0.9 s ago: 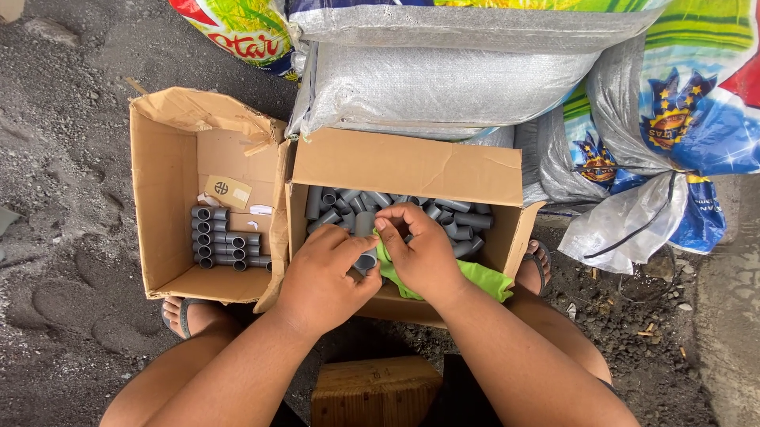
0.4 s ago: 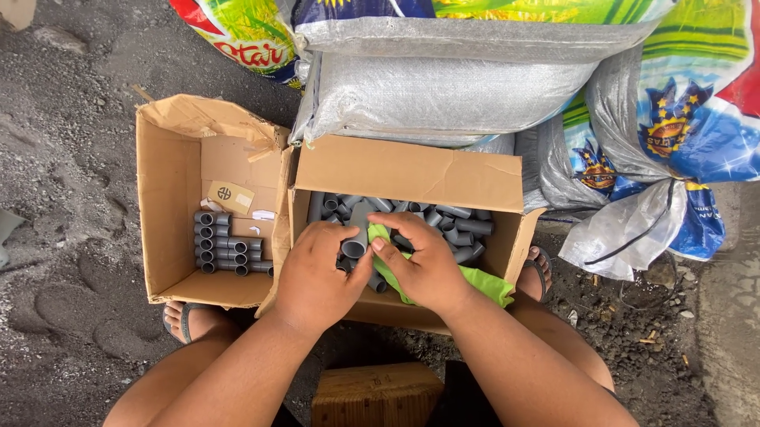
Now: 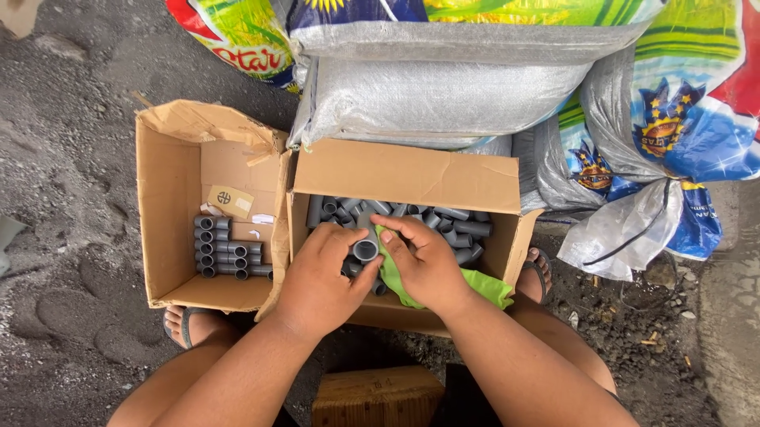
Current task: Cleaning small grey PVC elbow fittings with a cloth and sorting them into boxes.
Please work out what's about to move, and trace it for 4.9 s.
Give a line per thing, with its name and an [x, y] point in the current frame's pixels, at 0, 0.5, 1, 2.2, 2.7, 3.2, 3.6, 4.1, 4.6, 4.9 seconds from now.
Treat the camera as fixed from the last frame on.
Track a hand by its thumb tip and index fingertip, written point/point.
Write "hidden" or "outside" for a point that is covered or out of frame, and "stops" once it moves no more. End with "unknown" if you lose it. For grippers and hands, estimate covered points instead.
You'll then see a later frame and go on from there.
grey PVC elbow fitting: [365, 241] [358, 240] [361, 250] [360, 228] [368, 237] [367, 239] [366, 239] [368, 237] [362, 226] [363, 227]
left hand: [374, 255]/[362, 235] [368, 242]/[358, 241] [354, 225]/[348, 248] [349, 223]/[349, 233] [339, 223]/[361, 244] [331, 226]/[356, 248] [332, 225]/[357, 246] [344, 231]/[352, 246] [360, 235]/[361, 241] [360, 238]/[363, 243]
right hand: [388, 229]/[373, 217] [380, 252]/[366, 240] [379, 255]/[373, 242] [378, 245]/[370, 232] [388, 236]/[383, 223] [382, 247]/[374, 237] [387, 241]/[380, 232] stops

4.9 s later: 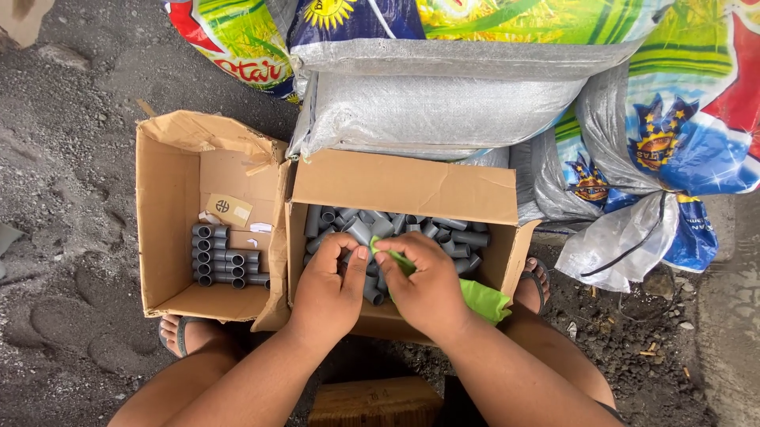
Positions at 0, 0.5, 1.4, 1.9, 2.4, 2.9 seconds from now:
grey PVC elbow fitting: [361, 236] [371, 237] [379, 236] [377, 244] [374, 238] [365, 240]
left hand: [358, 247]/[360, 252] [343, 243]/[354, 253] [363, 252]/[377, 238] [363, 244]/[377, 252] [366, 241]/[370, 240] [365, 250]/[367, 232]
right hand: [384, 249]/[376, 240] [374, 264]/[364, 257] [387, 252]/[381, 249] [391, 248]/[388, 244] [393, 247]/[390, 243] [384, 251]/[382, 242]

